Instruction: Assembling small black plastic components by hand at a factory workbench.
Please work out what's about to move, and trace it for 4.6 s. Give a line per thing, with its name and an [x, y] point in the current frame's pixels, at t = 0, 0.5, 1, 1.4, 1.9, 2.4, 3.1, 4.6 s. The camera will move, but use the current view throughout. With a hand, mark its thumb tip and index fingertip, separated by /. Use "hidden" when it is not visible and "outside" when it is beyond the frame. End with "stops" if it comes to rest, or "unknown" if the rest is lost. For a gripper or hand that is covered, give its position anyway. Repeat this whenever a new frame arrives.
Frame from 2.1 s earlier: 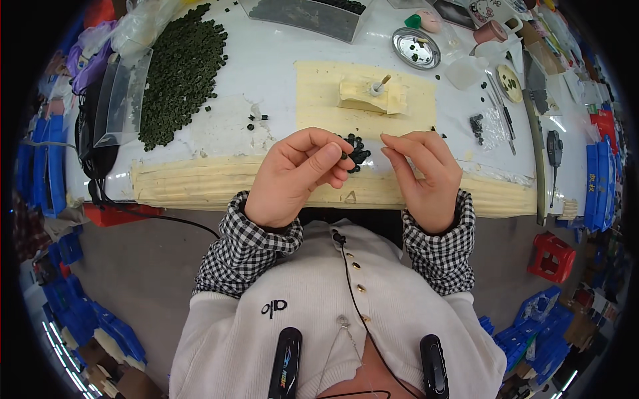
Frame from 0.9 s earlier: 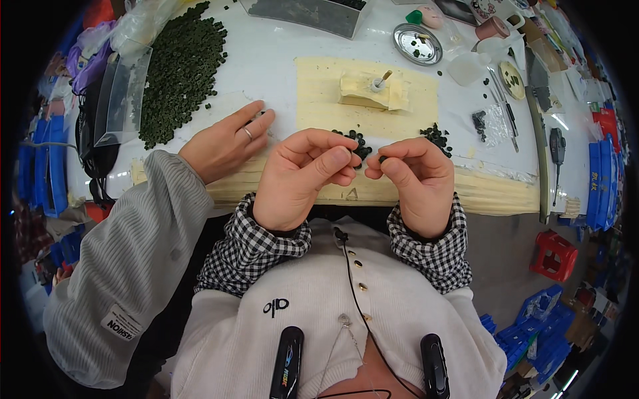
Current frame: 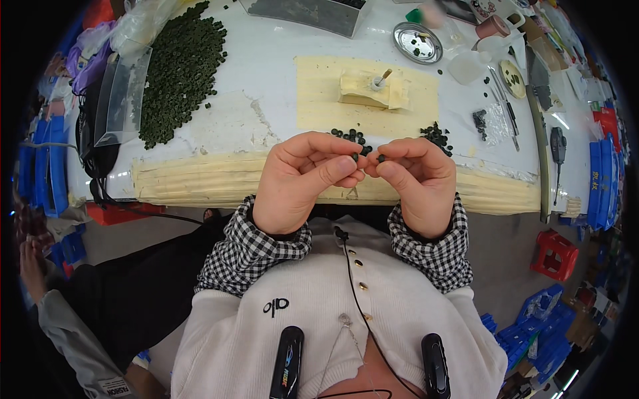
small black plastic ring: [354, 158] [365, 165] [368, 167] [362, 156] [350, 145] stops
small black plastic cap: [381, 159] [379, 163] [371, 165] [364, 156] [354, 145] stops
left hand: [343, 162]/[353, 145] [354, 171]/[359, 154] [355, 173]/[358, 157] [351, 164]/[352, 148] [340, 154]/[342, 137] [337, 158]/[342, 140] stops
right hand: [381, 170]/[381, 151] [379, 168]/[375, 159] [371, 165]/[375, 161] [363, 160]/[371, 147] [361, 166]/[364, 135] [365, 170]/[357, 144] stops

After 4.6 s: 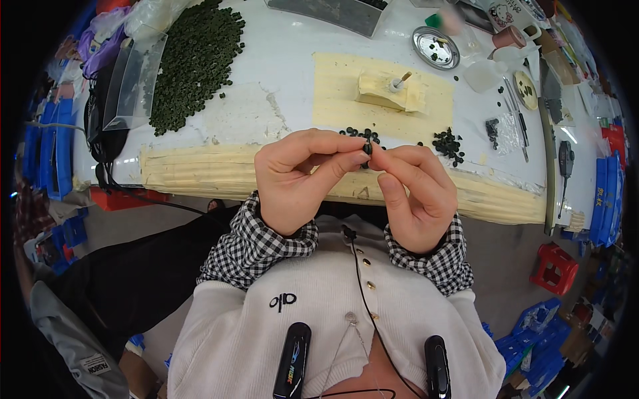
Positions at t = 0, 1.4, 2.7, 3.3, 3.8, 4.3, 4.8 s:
small black plastic ring: [366, 149] [365, 151] [363, 152] [342, 138] [348, 144] [354, 145] [354, 145]
needle applicator with tan handle: [405, 78] [405, 78] [405, 78] [404, 80] [413, 125] [397, 132] [394, 132]
left hand: [353, 161]/[357, 142] [351, 161]/[356, 145] [350, 162]/[355, 145] [325, 138]/[342, 132] [332, 143]/[348, 134] [338, 144]/[354, 134] [337, 145]/[355, 134]
right hand: [379, 174]/[375, 146] [377, 178]/[372, 148] [376, 180]/[370, 150] [416, 79]/[423, 70] [431, 119]/[424, 107] [421, 128]/[407, 118] [404, 131]/[403, 119]

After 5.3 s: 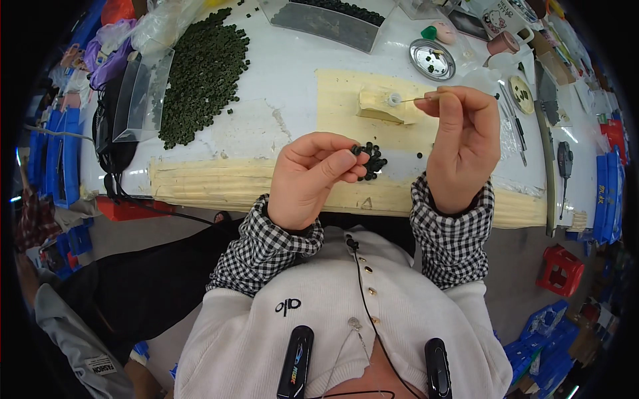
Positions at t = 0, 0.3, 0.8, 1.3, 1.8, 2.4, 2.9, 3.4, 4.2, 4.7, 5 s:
small black plastic ring: [355, 151] [349, 147] [352, 149] [353, 156] [310, 131] stops
needle applicator with tan handle: [429, 96] [398, 95] [395, 88] stops
bunch of small black plastic caps: [445, 155] [445, 155] [445, 155] [445, 155] [445, 155] [445, 155] [442, 152] [440, 149] hidden hidden [405, 160]
left hand: [339, 155]/[349, 142] [338, 155]/[339, 139] [343, 163]/[343, 144] [342, 167]/[343, 151] [298, 137]/[299, 123] [347, 177]/[346, 169] [353, 180]/[351, 174] [363, 186]/[346, 146] [368, 139]/[398, 148] [398, 136]/[425, 142] [389, 129]/[408, 130]
right hand: [439, 97]/[439, 94] [407, 91]/[413, 86] [370, 178]/[361, 150] [367, 181]/[360, 154] [421, 150]/[425, 142] [430, 149]/[437, 147] [425, 156]/[433, 146] [421, 144]/[445, 139] [443, 133]/[453, 138] [399, 153]/[419, 159] [460, 137]/[463, 131]

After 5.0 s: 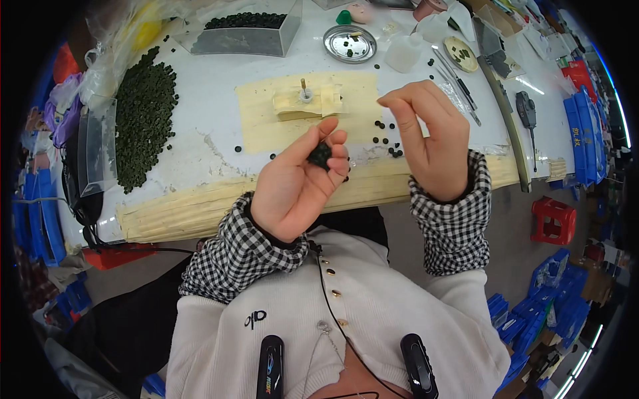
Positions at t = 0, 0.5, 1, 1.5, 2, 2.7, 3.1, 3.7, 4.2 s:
bunch of small black plastic caps: [321, 155] [243, 159] [251, 168] [294, 176] [303, 169] [234, 184] [272, 186] [203, 187] [220, 183]
left hand: [310, 127]/[332, 122] [238, 138]/[251, 126] [236, 147]/[249, 138] [284, 146]/[317, 138] [291, 138]/[317, 133] [220, 161]/[235, 152] [259, 156]/[290, 148] [200, 164]/[205, 153] [214, 153]/[226, 158]
right hand: [386, 114]/[387, 107] [407, 165]/[381, 140] [416, 170]/[397, 146] [396, 140]/[389, 129] [393, 149]/[372, 127] [416, 154]/[410, 144] [306, 182]/[293, 171] [308, 193]/[282, 153] [350, 169]/[336, 156]

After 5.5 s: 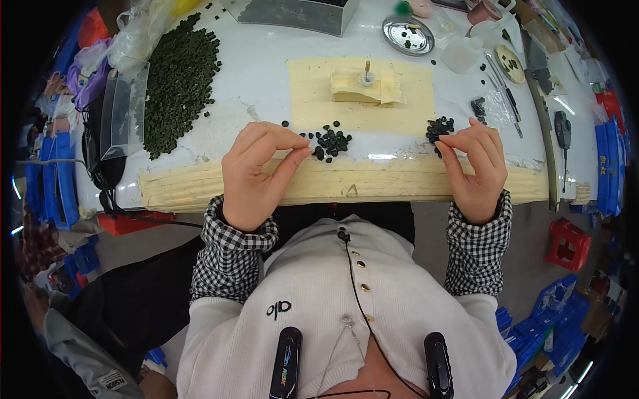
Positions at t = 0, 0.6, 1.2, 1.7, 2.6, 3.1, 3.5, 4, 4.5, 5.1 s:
small black plastic cap: hidden hidden hidden [348, 149] [351, 155] [351, 151] [359, 155] [364, 158] [372, 158] [370, 155]
left hand: [303, 153]/[301, 144] [293, 153]/[290, 146] [286, 151]/[290, 139] [334, 156]/[347, 136] [340, 164]/[347, 144] [339, 158]/[347, 140] [348, 165]/[350, 145] [356, 171]/[357, 151] [360, 174]/[362, 155] [360, 167]/[362, 151]
right hand: [444, 144]/[448, 137] [441, 128]/[445, 124] [436, 121]/[436, 112] [375, 158]/[368, 141] [385, 160]/[377, 141] [388, 151]/[374, 136] [394, 146]/[375, 142] [370, 162]/[368, 143] [380, 157]/[366, 147] [375, 159]/[371, 143]

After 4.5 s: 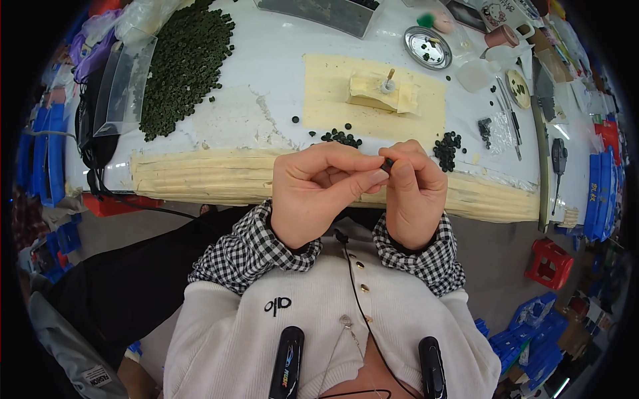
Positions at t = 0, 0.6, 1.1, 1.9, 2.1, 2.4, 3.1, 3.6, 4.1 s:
small black plastic cap: [384, 167] [383, 164] [380, 156] [368, 151] [365, 152] [367, 154] [363, 161] stops
small black plastic ring: [389, 164] [388, 160] [383, 155] [371, 151] [368, 152] [370, 154] [366, 161] stops
left hand: [371, 181]/[375, 163] [371, 174]/[376, 158] [365, 168]/[370, 148] [345, 160]/[357, 144] [353, 163]/[361, 146] [355, 166]/[359, 148] [350, 172]/[357, 155] stops
right hand: [393, 167]/[380, 155] [387, 167]/[385, 151] [376, 174]/[382, 144] [374, 177]/[373, 148] [373, 178]/[371, 149] [375, 181]/[373, 152] [370, 187]/[366, 161] stops

